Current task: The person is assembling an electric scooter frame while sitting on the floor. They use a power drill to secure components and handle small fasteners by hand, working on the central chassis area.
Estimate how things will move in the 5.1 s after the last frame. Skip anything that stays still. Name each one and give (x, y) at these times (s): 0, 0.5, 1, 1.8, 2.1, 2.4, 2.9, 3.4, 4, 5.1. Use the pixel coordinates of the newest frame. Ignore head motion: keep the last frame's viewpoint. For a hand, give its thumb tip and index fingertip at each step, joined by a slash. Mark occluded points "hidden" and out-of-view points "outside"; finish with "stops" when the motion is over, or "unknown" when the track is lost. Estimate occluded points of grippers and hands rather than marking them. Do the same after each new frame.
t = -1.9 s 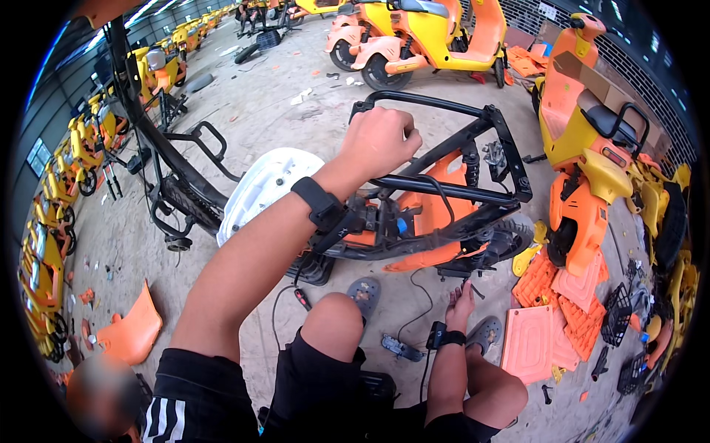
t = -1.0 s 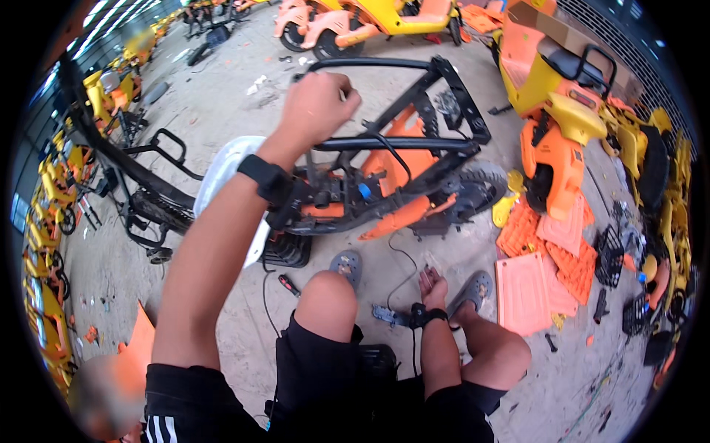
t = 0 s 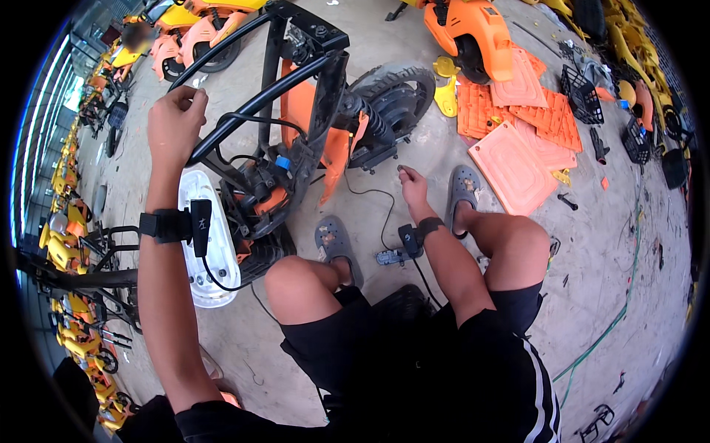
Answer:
black L-shaped hex key: (404, 173) (401, 161) (399, 168) (402, 163) (402, 161) (422, 146) (414, 167) (403, 184) (418, 164) (403, 163)
right hand: (400, 170)/(399, 167) (400, 163)/(400, 158) (397, 161)/(399, 159) (405, 156)/(401, 153) (400, 161)/(400, 153) (406, 155)/(404, 155) (409, 166)/(408, 164) (405, 177)/(406, 172) (411, 156)/(410, 153) (406, 152)/(400, 150)

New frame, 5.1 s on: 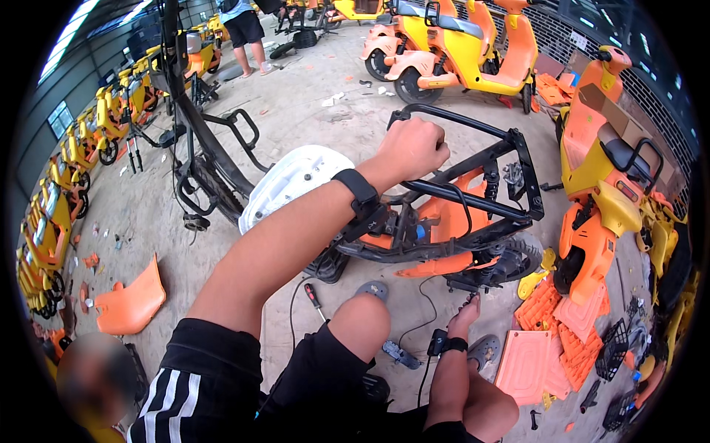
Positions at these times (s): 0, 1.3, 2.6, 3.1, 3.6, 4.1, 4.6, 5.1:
black L-shaped hex key: (468, 300) (458, 302) (444, 296) (469, 302) (472, 301) (475, 304) (478, 300) (488, 297)
right hand: (477, 295)/(474, 290) (473, 297)/(468, 294) (470, 294)/(452, 292) (476, 296)/(471, 295) (476, 296)/(473, 294) (480, 297)/(477, 296) (475, 300)/(476, 293) (476, 294)/(468, 296)

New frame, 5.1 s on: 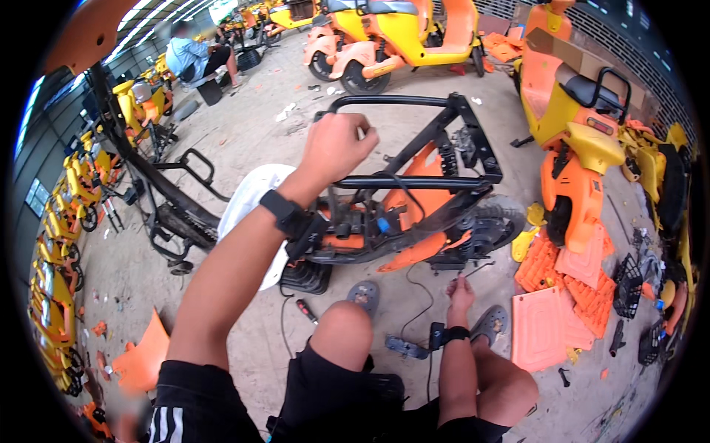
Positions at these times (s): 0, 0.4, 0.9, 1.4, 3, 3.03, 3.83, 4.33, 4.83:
black L-shaped hex key: (476, 269) (466, 276) (452, 277) (461, 278) (457, 281) (456, 279) (443, 307) stops

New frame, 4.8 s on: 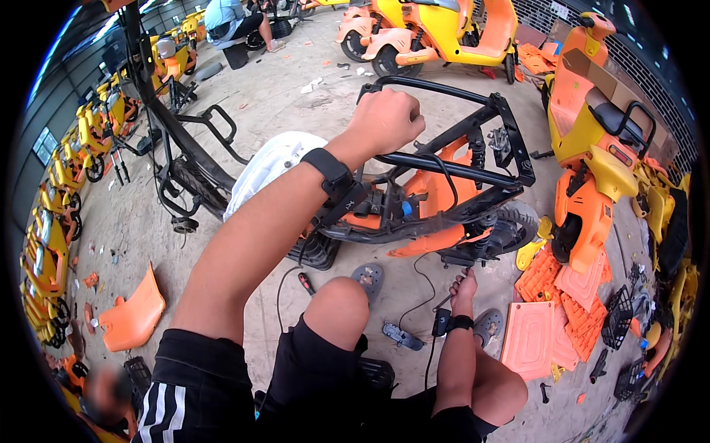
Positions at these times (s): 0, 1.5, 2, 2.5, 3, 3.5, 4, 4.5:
left hand: (418, 120)/(408, 120) (408, 113)/(395, 114) (415, 112)/(400, 112) (414, 112)/(403, 113) stops

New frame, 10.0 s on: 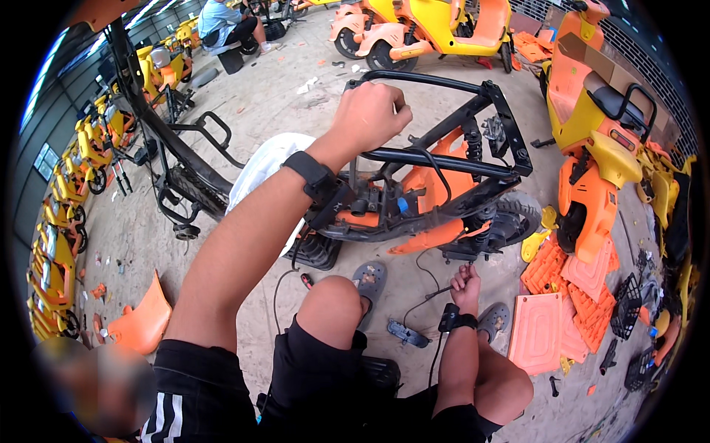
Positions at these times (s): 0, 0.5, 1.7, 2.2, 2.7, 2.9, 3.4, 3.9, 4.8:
left hand: (404, 112)/(395, 113) (404, 112)/(395, 111) (399, 107)/(389, 108) (397, 102)/(383, 103) (393, 103)/(378, 105) (397, 103)/(382, 105) (399, 107)/(388, 107) stops

